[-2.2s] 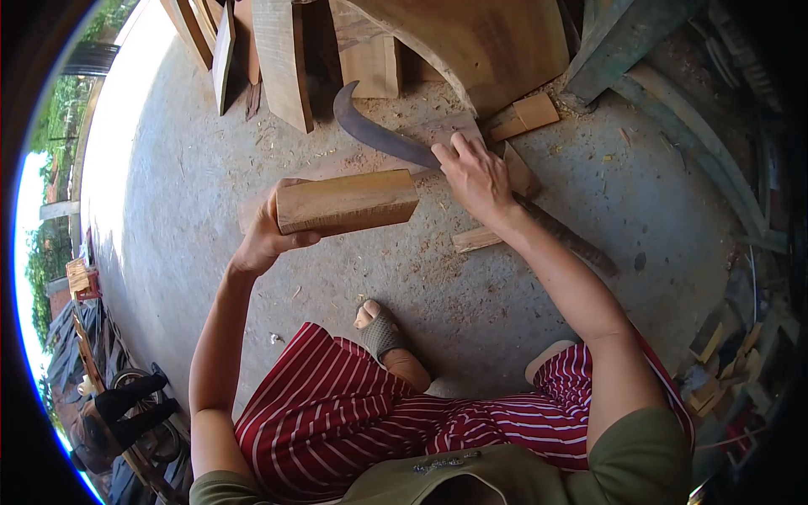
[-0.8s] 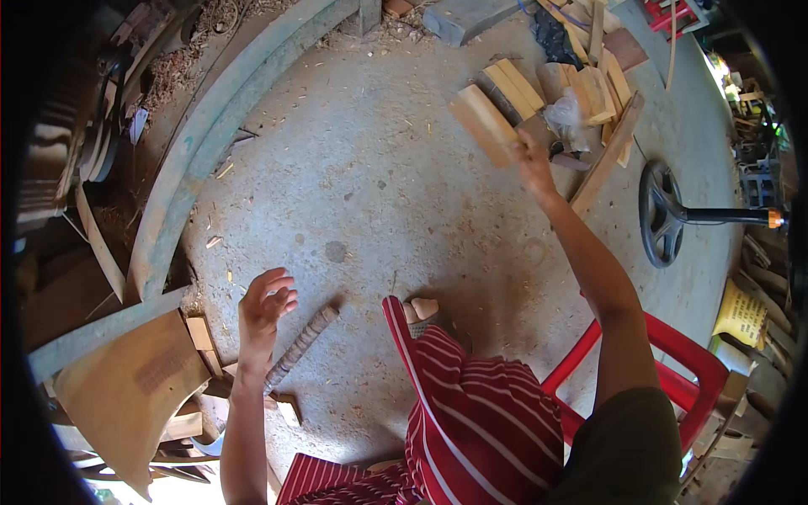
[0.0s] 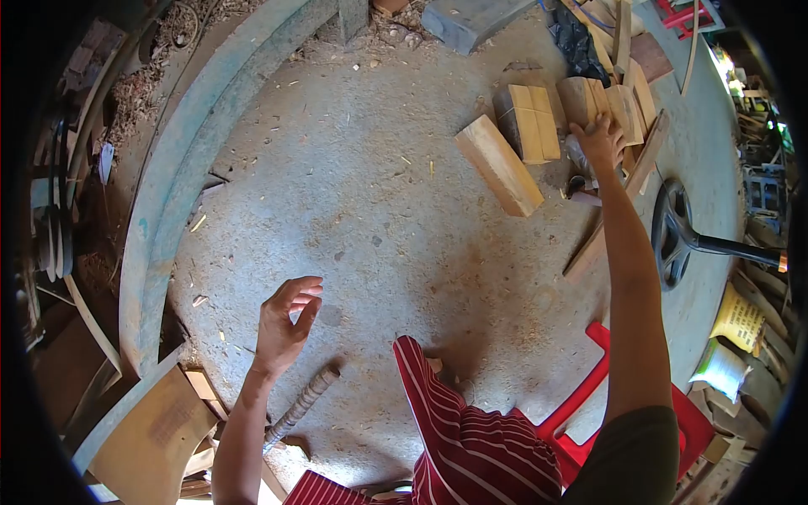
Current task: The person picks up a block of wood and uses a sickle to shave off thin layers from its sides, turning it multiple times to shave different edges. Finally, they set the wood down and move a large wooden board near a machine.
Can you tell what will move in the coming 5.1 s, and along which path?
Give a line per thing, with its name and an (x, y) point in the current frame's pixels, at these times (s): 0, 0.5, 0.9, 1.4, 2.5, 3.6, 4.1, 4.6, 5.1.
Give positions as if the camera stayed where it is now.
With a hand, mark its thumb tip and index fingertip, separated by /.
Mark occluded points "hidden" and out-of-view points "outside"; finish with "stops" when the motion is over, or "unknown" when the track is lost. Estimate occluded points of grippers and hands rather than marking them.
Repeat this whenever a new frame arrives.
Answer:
long-handled sickle: (285, 423) (285, 423) (285, 423) (285, 423) (285, 423) (259, 492) (256, 482) (258, 492) (255, 467)
short wide wooden block: (624, 111) (624, 111) (620, 113) (627, 149) outside outside outside outside outside
left hand: (316, 302)/(319, 282) (358, 298)/(363, 277) (345, 301)/(352, 281) (316, 331)/(323, 312) outside outside outside outside outside
right hand: (577, 127)/(608, 114) (568, 151)/(597, 127) (617, 125)/(641, 125) (623, 170)/(647, 166) (249, 465)/(240, 455) outside/(251, 504) (267, 496)/(255, 487) (267, 503)/(258, 493) (271, 482)/(256, 475)

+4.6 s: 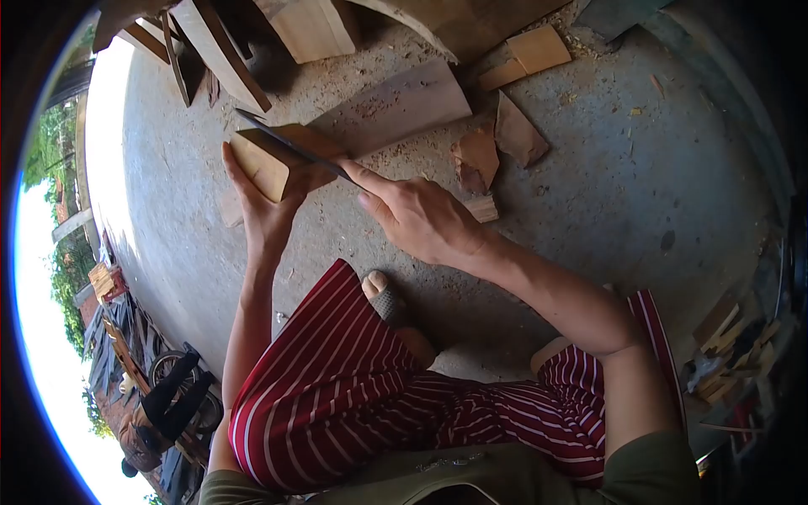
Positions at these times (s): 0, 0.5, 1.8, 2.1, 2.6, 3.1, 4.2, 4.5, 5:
long-handled sickle: (318, 160) (357, 134) (389, 118) (384, 117) (331, 129) (337, 140) (312, 140) (331, 132) (327, 142)
short wide wooden block: (285, 160) (278, 181) (272, 170) (283, 156) stops
left hand: (308, 184)/(233, 145) (293, 215)/(220, 167) (275, 205)/(240, 158) (284, 180)/(255, 138) (290, 170)/(262, 130) (292, 167)/(262, 130) (290, 164)/(260, 135) stops
right hand: (372, 205)/(363, 171) (402, 188)/(389, 153) (433, 172)/(399, 140) (423, 157)/(403, 134) (361, 171)/(361, 143) (381, 186)/(375, 157) (365, 194)/(353, 150) (381, 181)/(374, 147) (367, 187)/(361, 156)

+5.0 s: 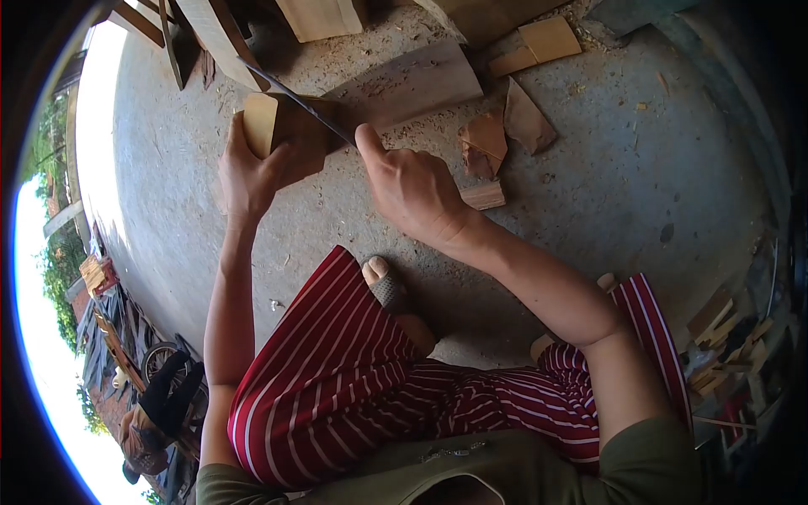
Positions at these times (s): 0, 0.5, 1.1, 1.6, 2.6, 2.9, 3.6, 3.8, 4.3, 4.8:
long-handled sickle: (328, 124) (347, 104) (328, 115) (342, 108) (347, 112) (351, 113) (351, 109) (328, 133) (330, 110) (348, 111)
right hand: (375, 168)/(370, 136) (397, 151)/(388, 115) (379, 162)/(376, 133) (394, 157)/(384, 118) (395, 164)/(389, 132) (398, 156)/(392, 121) (395, 162)/(389, 123) (386, 186)/(375, 144) (382, 170)/(375, 129) (393, 159)/(389, 125)

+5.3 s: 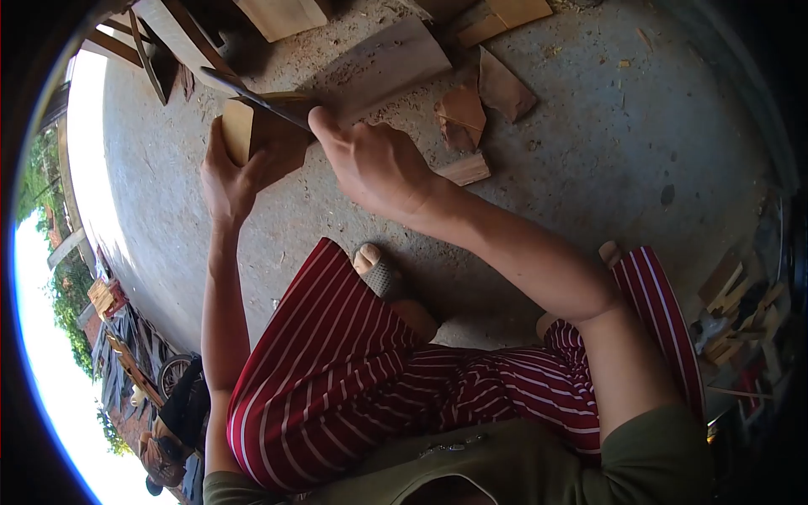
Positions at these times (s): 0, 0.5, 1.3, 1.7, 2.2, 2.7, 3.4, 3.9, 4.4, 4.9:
long-handled sickle: (284, 114) (279, 115) (274, 118) (321, 101) (352, 79) (348, 81) (347, 77) (312, 105) (304, 116) (333, 96)
short wide wooden block: (265, 134) (265, 135) (262, 134) (264, 138) (282, 146) (285, 144) (277, 145) (277, 120) (275, 127) (273, 119)
left hand: (267, 146)/(236, 116) (268, 145)/(235, 120) (266, 148)/(232, 123) (264, 157)/(231, 124) (315, 191)/(305, 144) (291, 161)/(262, 95) (276, 167)/(257, 122) (274, 145)/(235, 110) (277, 146)/(239, 115) (275, 140)/(233, 117)
right hand: (343, 156)/(332, 120) (339, 154)/(327, 119) (336, 157)/(325, 123) (374, 141)/(361, 104) (387, 117)/(393, 89) (387, 113)/(384, 86) (398, 114)/(387, 81) (374, 142)/(359, 100) (363, 156)/(361, 132) (381, 136)/(376, 110)

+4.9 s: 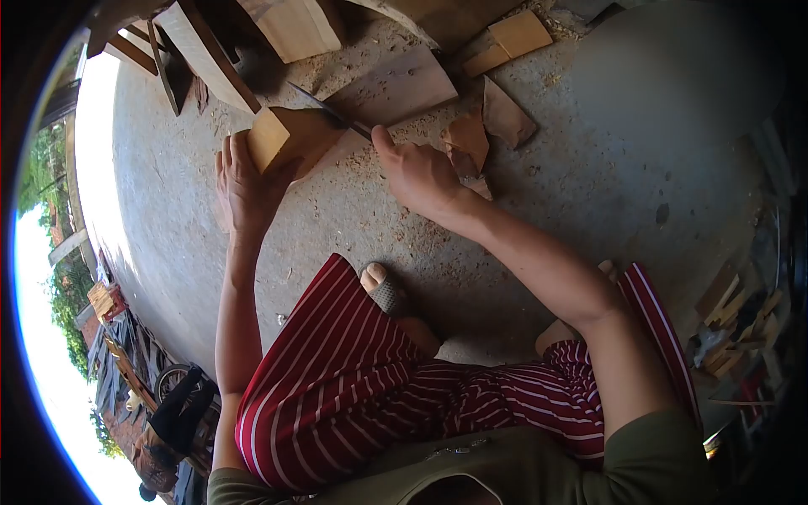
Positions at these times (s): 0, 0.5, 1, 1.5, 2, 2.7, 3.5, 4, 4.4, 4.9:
long-handled sickle: (347, 121) (335, 124) (332, 121) (331, 114) (313, 122) (314, 122) (310, 122) (321, 123) (314, 126) (336, 117)
short wide wooden block: (290, 140) (288, 143) (288, 143) (278, 146) stops
left hand: (292, 160)/(253, 135) (295, 161)/(255, 135) (293, 162)/(254, 137) (288, 160)/(226, 131) (282, 158)/(229, 139) (278, 163)/(231, 138) (276, 163)/(229, 136) (283, 167)/(235, 137) (281, 168)/(233, 138) (282, 162)/(227, 131)
right hand: (392, 161)/(388, 136) (386, 163)/(375, 133) (388, 158)/(372, 120) (384, 158)/(373, 115) (361, 154)/(353, 122) (366, 156)/(357, 124) (355, 152)/(352, 137) (376, 163)/(362, 123) (374, 164)/(358, 128) (389, 164)/(377, 126)

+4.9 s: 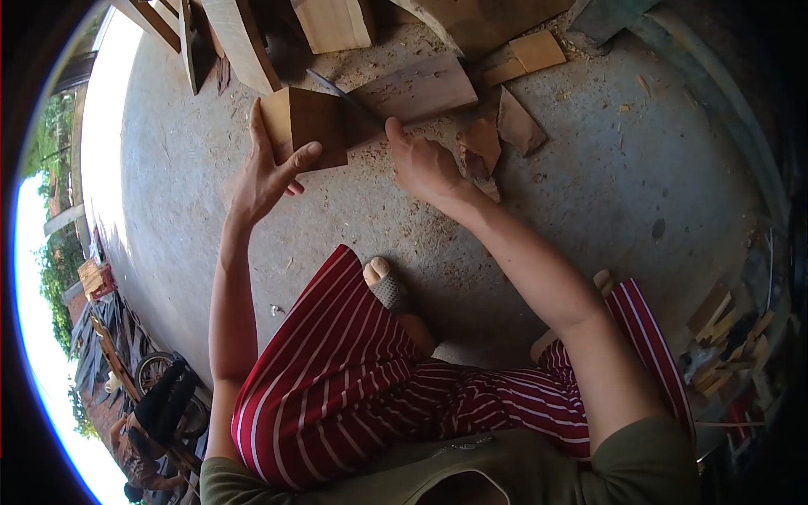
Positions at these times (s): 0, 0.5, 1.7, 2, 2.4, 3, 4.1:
long-handled sickle: (361, 107) (382, 99) (337, 122) (363, 121) (342, 123) (342, 124) (384, 113)
left hand: (309, 138)/(255, 105) (331, 153)/(262, 90) (319, 122)/(250, 104) (327, 126)/(251, 96) (328, 152)/(258, 90) (324, 157)/(247, 94) (309, 179)/(237, 127)
right hand: (406, 158)/(398, 121) (418, 147)/(419, 115) (395, 172)/(386, 134) (410, 169)/(400, 132) (390, 167)/(383, 135) (387, 168)/(379, 134) (433, 140)/(426, 119)

